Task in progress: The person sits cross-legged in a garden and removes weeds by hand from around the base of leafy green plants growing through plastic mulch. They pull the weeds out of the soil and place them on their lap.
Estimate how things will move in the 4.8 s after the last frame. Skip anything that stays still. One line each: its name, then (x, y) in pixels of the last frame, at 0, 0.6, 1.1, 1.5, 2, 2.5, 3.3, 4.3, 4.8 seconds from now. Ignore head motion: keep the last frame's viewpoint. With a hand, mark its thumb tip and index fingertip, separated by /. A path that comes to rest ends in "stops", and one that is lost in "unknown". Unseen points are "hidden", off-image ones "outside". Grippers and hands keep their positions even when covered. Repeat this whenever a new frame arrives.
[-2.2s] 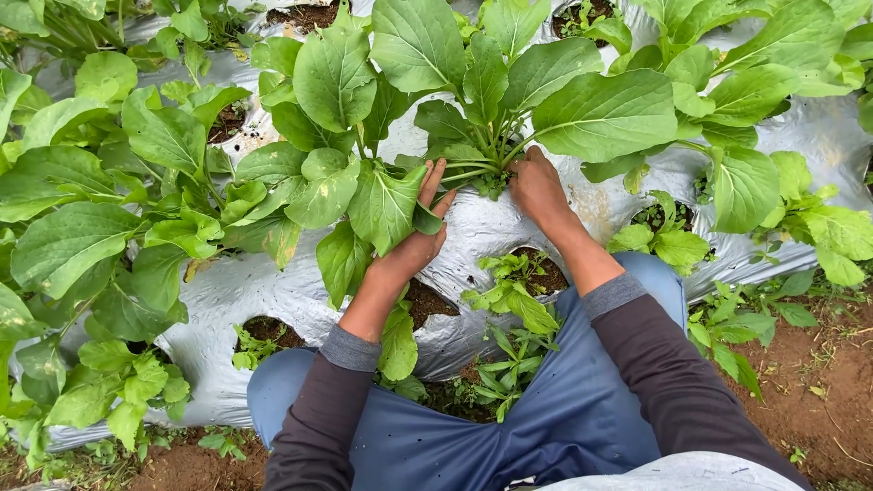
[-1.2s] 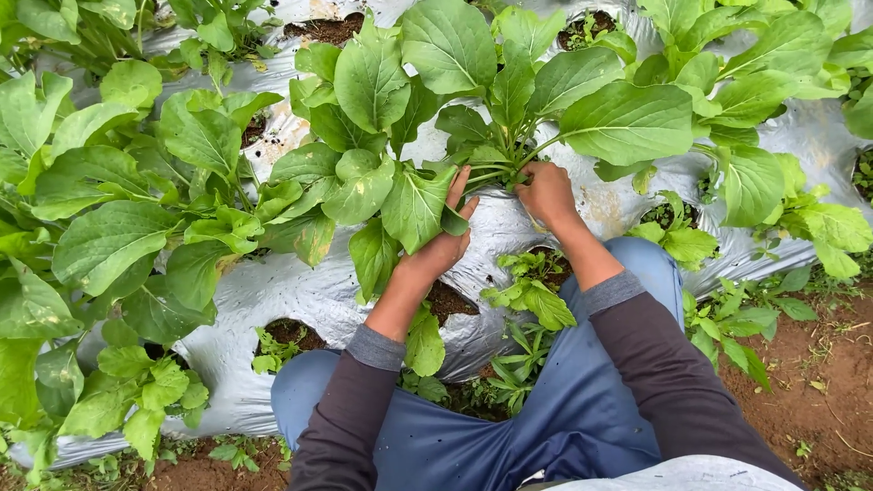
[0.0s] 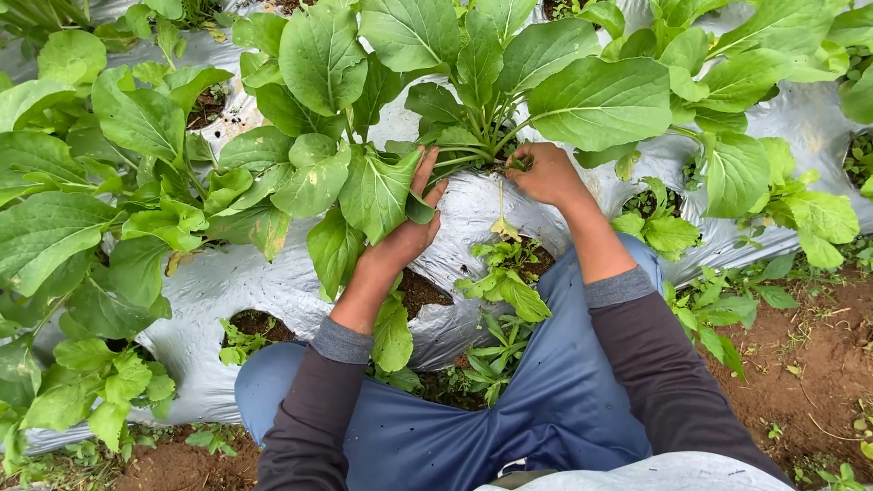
small weed sprig: hidden (499, 163) (468, 224) (445, 242) stops
right hand: (508, 172)/(515, 158) (489, 167)/(488, 167) (477, 224)/(480, 220) (501, 159)/(526, 158) (507, 147)/(526, 146) (501, 137)/(517, 136) (483, 130)/(494, 127) (486, 123)/(490, 122) (510, 144)/(513, 138)

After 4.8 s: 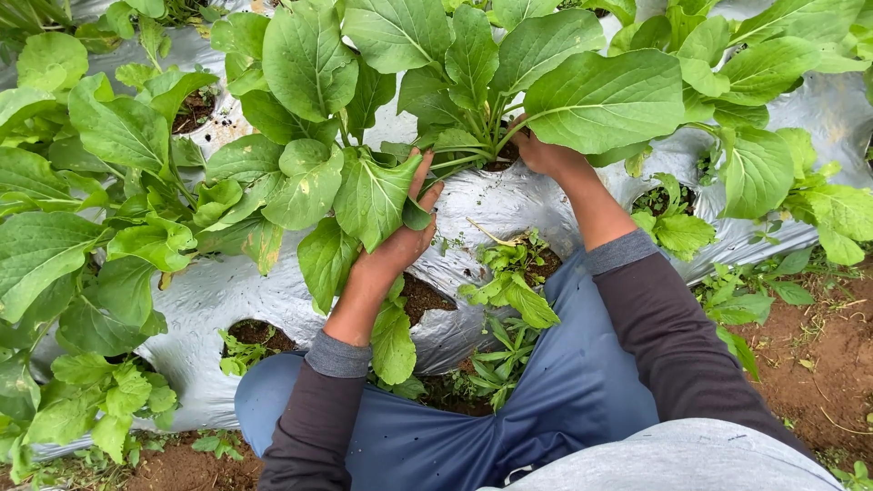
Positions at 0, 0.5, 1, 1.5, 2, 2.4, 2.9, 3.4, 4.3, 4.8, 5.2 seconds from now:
right hand: (516, 145)/(519, 138) (508, 146)/(509, 140) (505, 146)/(505, 135) (512, 153)/(511, 140) (502, 141)/(505, 121) (501, 145)/(506, 130) (510, 103)/(518, 107) (499, 115)/(506, 114) (499, 123)/(506, 112) (492, 149)/(497, 135) (482, 157)/(486, 140)

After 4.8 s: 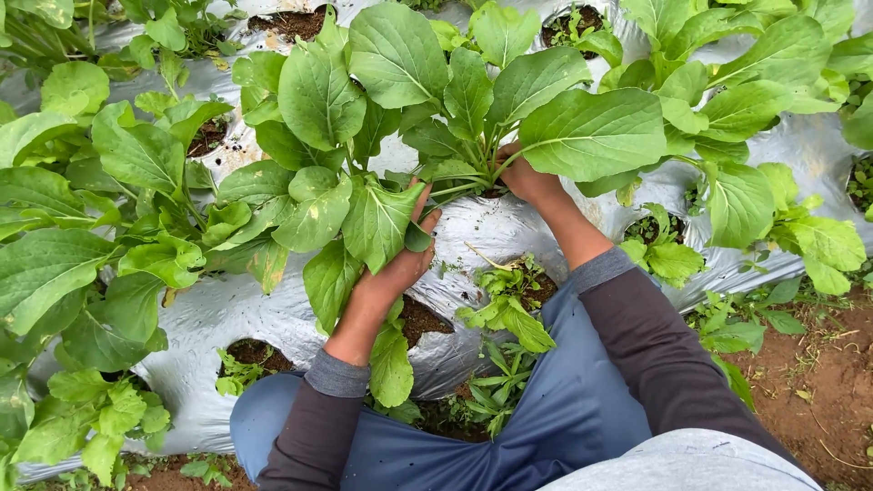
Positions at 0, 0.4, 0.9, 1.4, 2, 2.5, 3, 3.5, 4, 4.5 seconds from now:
tuft of tiny weeds: hidden hidden hidden hidden hidden hidden hidden (519, 167) (461, 247) (456, 287)
left hand: (429, 238)/(438, 205) (429, 239)/(438, 211) (391, 201)/(432, 191) (427, 235)/(438, 209) (433, 236)/(439, 198) (446, 236)/(442, 197) (445, 231)/(441, 191) (434, 236)/(442, 202) (435, 224)/(450, 190) (434, 225)/(450, 193)
right hand: (488, 172)/(494, 160) (479, 180)/(483, 164) (481, 182)/(484, 165) (498, 191)/(499, 171) (505, 185)/(511, 168) (511, 183)/(513, 170) (505, 174)/(512, 170) (504, 172)/(518, 178) (469, 233)/(463, 227) (459, 270)/(455, 266)

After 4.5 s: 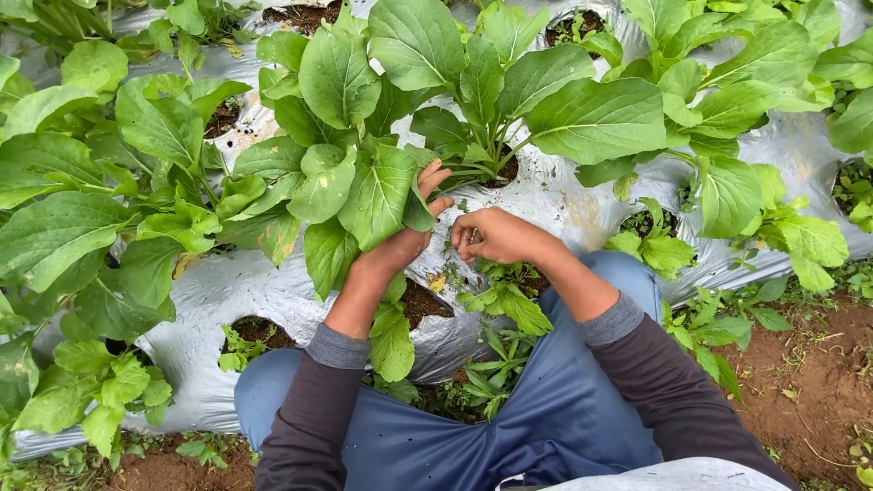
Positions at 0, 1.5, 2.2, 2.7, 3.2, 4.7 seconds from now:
large leafy green plant: (488, 98) (561, 91) (580, 83) (568, 85) (579, 85) (583, 85)
left hand: (436, 210)/(453, 178) (482, 206)/(487, 183) (478, 170)/(475, 170) (460, 159)/(460, 156) (489, 182)/(484, 155) (457, 162)/(462, 154)
right hand: (459, 254)/(455, 250) (524, 164)/(514, 142) (531, 170)/(506, 155) (533, 168)/(511, 154) (531, 169)/(509, 155) (527, 172)/(509, 152)

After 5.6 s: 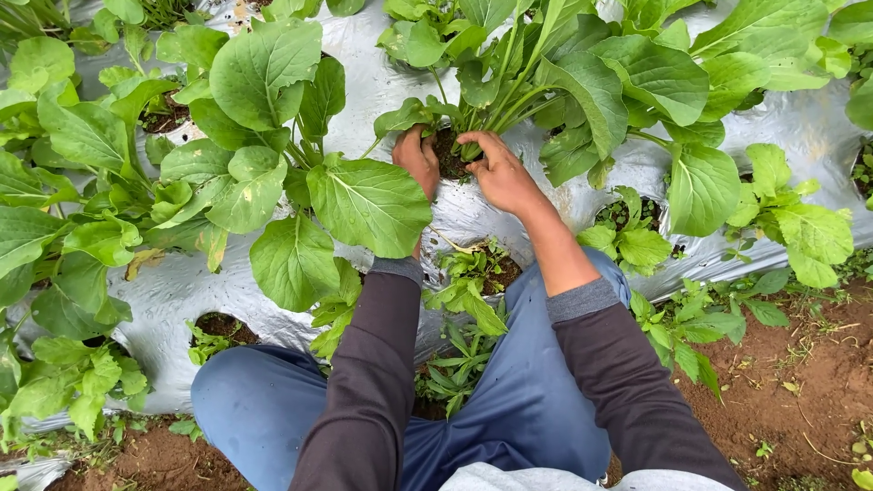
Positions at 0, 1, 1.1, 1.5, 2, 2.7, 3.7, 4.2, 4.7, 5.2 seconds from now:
large leafy green plant: (525, 71) (521, 75) (521, 75) (523, 77) (524, 75) (523, 73) (521, 75) (508, 75) (492, 89) (475, 92)
handful of green weeds: hidden (440, 143) (440, 143) (440, 146) (436, 144) (440, 144) (435, 145) (473, 252) (463, 263) (453, 263)
left hand: (429, 135)/(431, 126) (423, 146)/(425, 134) (436, 153)/(430, 135) (424, 147)/(415, 155) (418, 150)/(417, 165) (451, 168)/(445, 150) (436, 154)/(437, 147) (463, 272)/(472, 240) (464, 287)/(458, 282) (439, 296)/(448, 289)
right hand: (478, 165)/(458, 142) (476, 165)/(458, 143) (476, 165)/(458, 143) (476, 164)/(457, 141) (477, 166)/(457, 142) (476, 159)/(457, 137) (474, 167)/(455, 146) (470, 164)/(452, 144) (452, 185)/(436, 173) (442, 249)/(436, 246)

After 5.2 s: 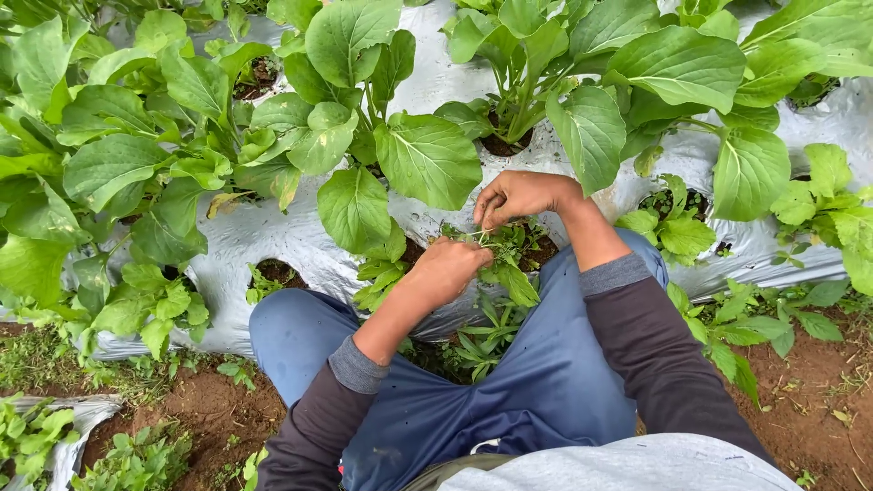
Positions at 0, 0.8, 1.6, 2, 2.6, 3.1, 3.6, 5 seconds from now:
large leafy green plant: (532, 68) (532, 68) (577, 73) (596, 66) (589, 65) (589, 67) (572, 72) (559, 75)
long-stemmed leafy weed: hidden hidden (506, 65) (509, 67) (500, 65) (500, 62) (508, 104) (503, 263)
left hand: (474, 270)/(484, 265) (409, 183)/(418, 141) (486, 172)/(490, 158) (505, 126)/(510, 119) (493, 124)/(493, 124) (474, 118)/(475, 121) (497, 156)/(490, 158) (495, 282)/(484, 257)
right hand: (483, 221)/(477, 219) (499, 171)/(479, 161) (522, 156)/(511, 131) (527, 152)/(520, 127) (524, 151)/(516, 127) (523, 150)/(516, 126) (520, 153)/(511, 127) (517, 157)/(500, 127)

